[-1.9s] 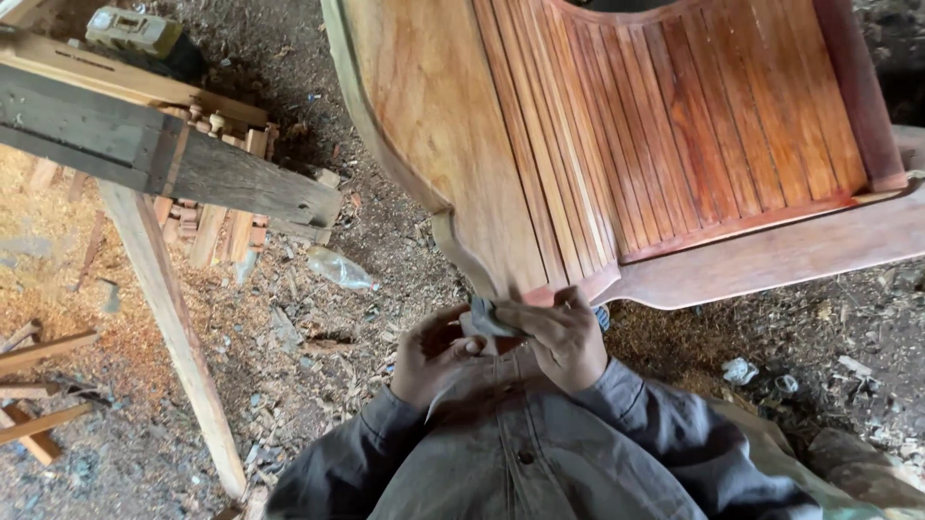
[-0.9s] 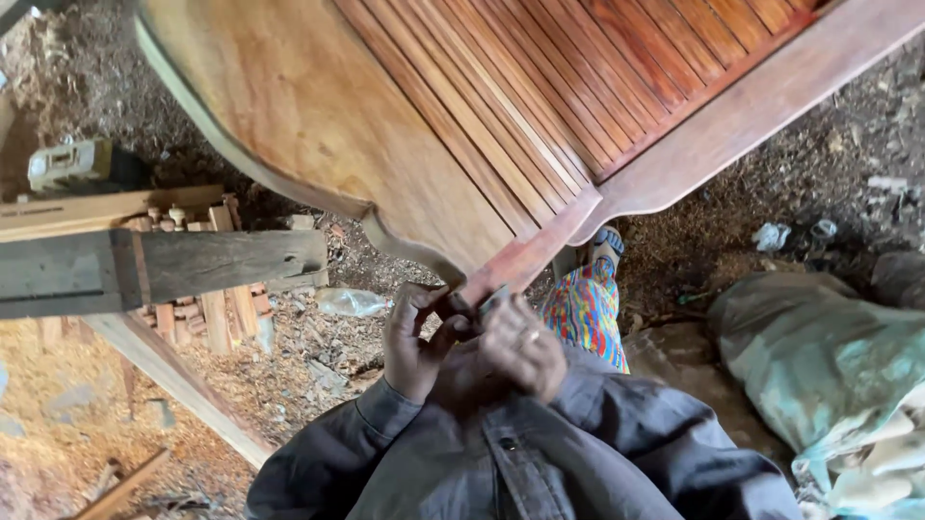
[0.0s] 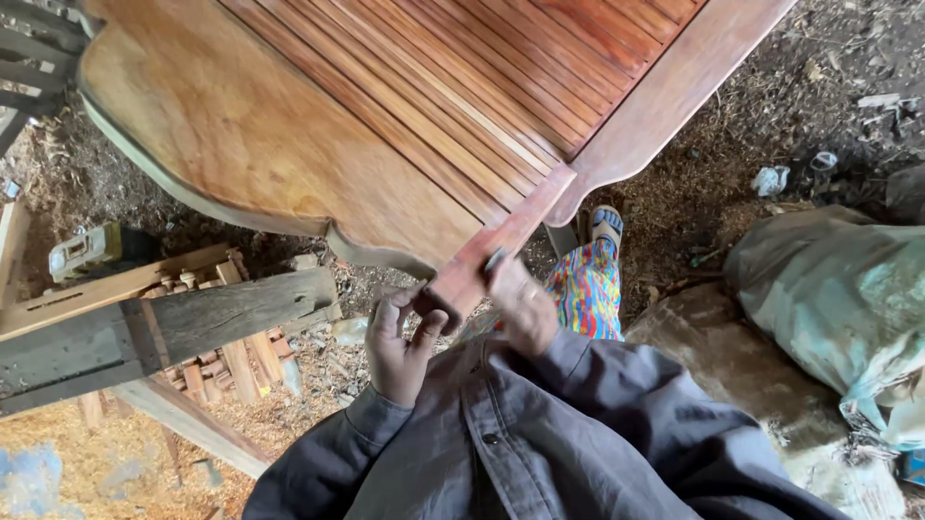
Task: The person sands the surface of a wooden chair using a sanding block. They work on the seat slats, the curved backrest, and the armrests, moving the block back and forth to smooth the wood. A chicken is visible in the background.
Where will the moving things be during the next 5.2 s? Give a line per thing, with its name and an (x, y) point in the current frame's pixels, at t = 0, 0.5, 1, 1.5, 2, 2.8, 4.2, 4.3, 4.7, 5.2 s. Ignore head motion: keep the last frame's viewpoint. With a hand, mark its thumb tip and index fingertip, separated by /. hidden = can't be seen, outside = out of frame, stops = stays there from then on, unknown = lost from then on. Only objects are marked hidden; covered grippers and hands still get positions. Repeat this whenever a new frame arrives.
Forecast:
folded grey-green sandpaper: (496, 260) (491, 250) (464, 249) (429, 239) (375, 221) (370, 216) (376, 130) (455, 185) (368, 168) (325, 169)
left hand: (441, 312)/(419, 287) (442, 308)/(416, 284) (445, 304)/(418, 290) (413, 282)/(372, 262) (417, 282)/(362, 259) (417, 281)/(361, 258) (420, 282)/(365, 262) (417, 280)/(364, 261) (427, 284)/(377, 267) (419, 286)/(367, 270)
right hand: (494, 299)/(470, 292) (506, 271)/(486, 245) (482, 287)/(458, 246) (459, 272)/(426, 250) (413, 250)/(376, 238) (399, 255)/(363, 240) (405, 132)/(375, 128) (485, 194)/(443, 186) (409, 207)/(371, 170) (397, 256)/(335, 191)

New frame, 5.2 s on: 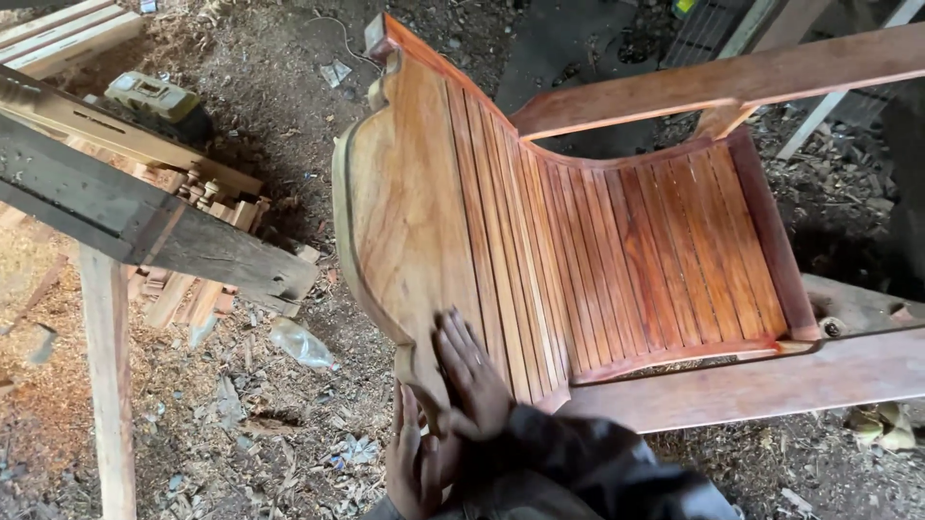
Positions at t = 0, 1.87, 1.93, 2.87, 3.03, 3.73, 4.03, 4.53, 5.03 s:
folded grey-green sandpaper: (447, 321) (446, 356) (445, 356) (437, 343) (416, 310) (393, 327) (433, 322) (426, 339) (430, 338)
left hand: (429, 437)/(403, 391) (434, 437)/(409, 388) (435, 435)/(410, 386) (439, 432)/(411, 386) (442, 431)/(414, 386) (422, 336)/(404, 321) (423, 330)/(409, 324) (408, 332)/(404, 333) (409, 333)/(407, 331)
right hand: (446, 425)/(438, 336) (450, 379)/(442, 354) (453, 384)/(440, 360) (461, 381)/(436, 358) (432, 341)/(417, 328) (407, 345)/(383, 341) (433, 336)/(443, 316) (453, 327)/(440, 333) (452, 328)/(441, 334)

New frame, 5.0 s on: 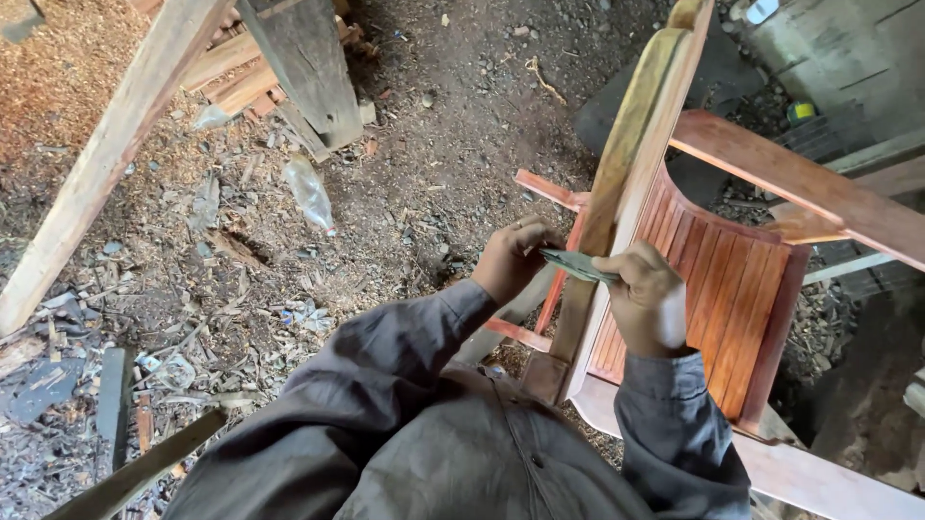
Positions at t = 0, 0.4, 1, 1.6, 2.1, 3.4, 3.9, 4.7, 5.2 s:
folded grey-green sandpaper: (580, 266) (588, 284) (580, 268) (593, 284) (566, 286) (589, 258) (588, 259) (602, 175) (596, 166)
left hand: (557, 250)/(564, 247) (568, 253)/(568, 253) (562, 248)/(566, 250) (572, 284)/(585, 271) (572, 294)/(572, 283) (577, 255)/(573, 255) (572, 251)/(574, 254) (588, 175)/(583, 170) (597, 163)/(591, 157)
right hand: (601, 268)/(598, 268) (611, 277)/(610, 281) (610, 277)/(600, 275) (609, 290)/(599, 281) (588, 306)/(595, 302) (607, 256)/(602, 264) (610, 258)/(602, 262) (613, 188)/(625, 184) (612, 173)/(616, 167)

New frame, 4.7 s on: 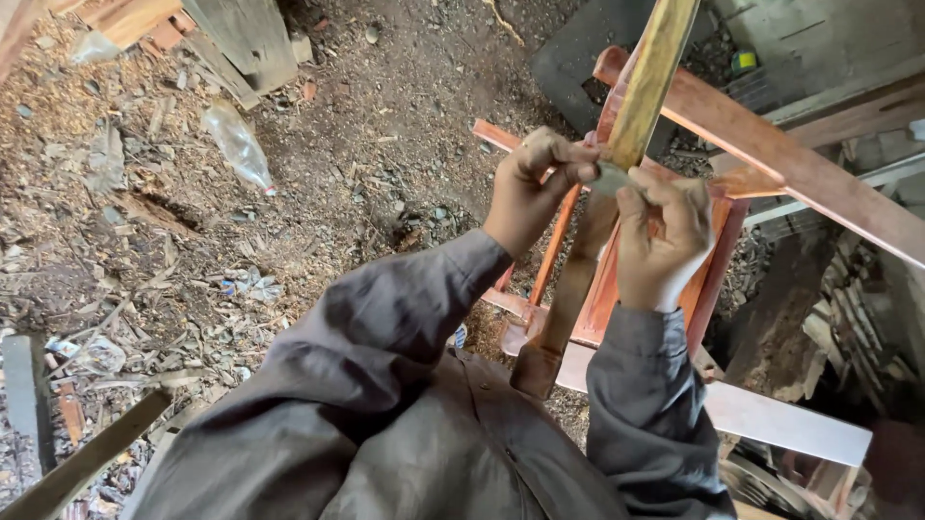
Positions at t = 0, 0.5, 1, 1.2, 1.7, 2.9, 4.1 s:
folded grey-green sandpaper: (610, 176) (600, 163) (624, 124) (624, 135) (627, 199) (597, 210) (596, 216)
left hand: (594, 175)/(589, 169) (601, 158)/(594, 151) (617, 118)/(615, 108) (614, 149)/(615, 116) (603, 188)/(622, 178) (594, 217)/(602, 167) (594, 218)/(613, 189)
right hand: (621, 192)/(633, 187) (619, 173)/(625, 167) (642, 128)/(651, 122) (636, 143)/(650, 132) (606, 218)/(656, 188) (593, 271)/(636, 231) (617, 279)/(649, 228)

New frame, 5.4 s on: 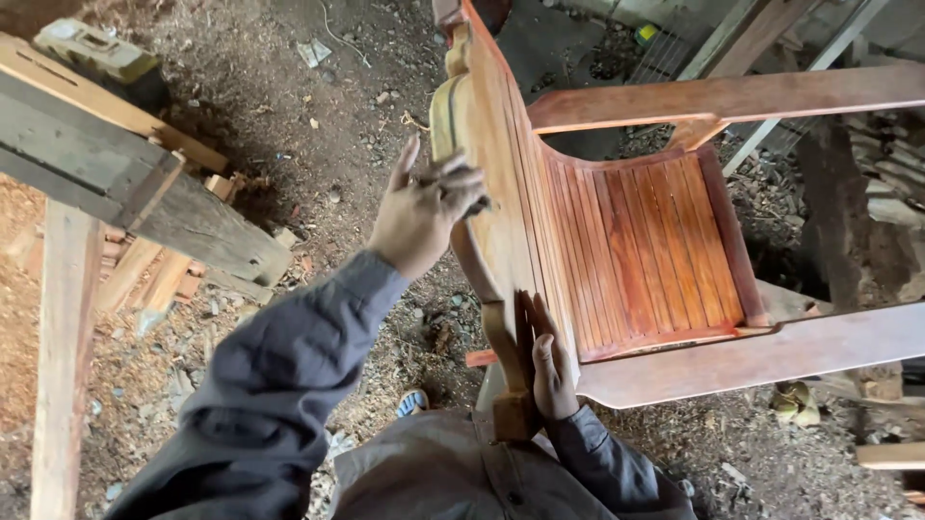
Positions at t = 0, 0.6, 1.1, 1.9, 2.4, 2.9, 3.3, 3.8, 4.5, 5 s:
folded grey-green sandpaper: (471, 201) (488, 248) (523, 239) (488, 193) (488, 173) (485, 163) (488, 80) (495, 115) (531, 247) (537, 251)
left hand: (477, 208)/(481, 203) (486, 259)/(475, 262) (518, 234)/(518, 231) (426, 205)/(416, 175) (432, 209)/(427, 182) (430, 211)/(422, 181) (437, 212)/(420, 183) (465, 207)/(425, 176) (464, 219)/(424, 184) (485, 285)/(424, 251)
right hand: (547, 338)/(540, 296) (489, 312)/(528, 230) (518, 254)/(528, 241) (494, 268)/(483, 200) (496, 257)/(478, 185) (496, 242)/(474, 172) (480, 140)/(474, 90) (493, 171)/(489, 125) (534, 309)/(525, 253) (541, 316)/(531, 258)

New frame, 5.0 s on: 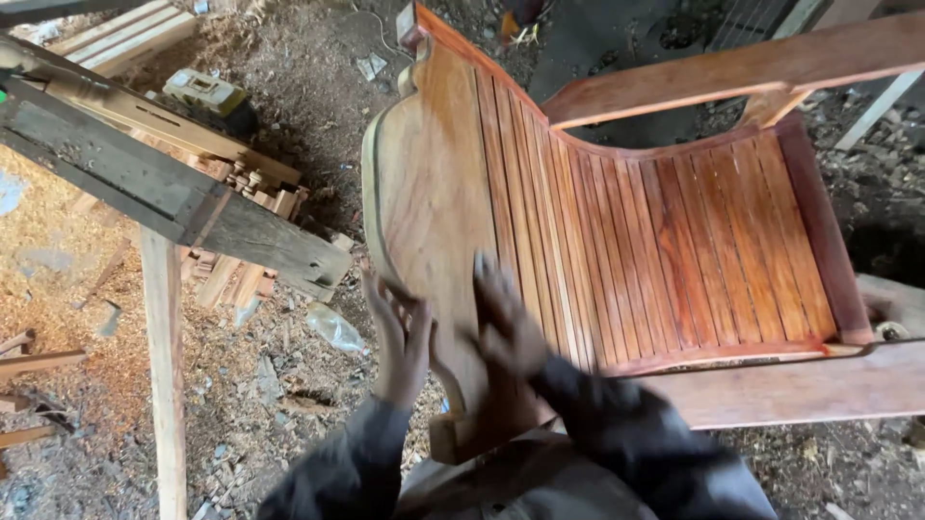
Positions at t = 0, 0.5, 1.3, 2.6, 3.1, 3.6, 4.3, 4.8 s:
folded grey-green sandpaper: (483, 266) (480, 267) (450, 291) (532, 374) (527, 383) (509, 389) (471, 274) (461, 263)
left hand: (428, 301)/(368, 268) (426, 333)/(406, 305) (435, 375)/(425, 344) (463, 386)/(453, 383) (459, 386)/(451, 390) (454, 380)/(445, 376) (440, 379)/(426, 346) (453, 381)/(416, 339)
right hand: (483, 334)/(479, 272) (475, 350)/(471, 280) (446, 386)/(437, 311) (527, 449)/(520, 375) (518, 460)/(513, 385) (508, 475)/(495, 397) (458, 363)/(456, 296) (452, 347)/(449, 278)

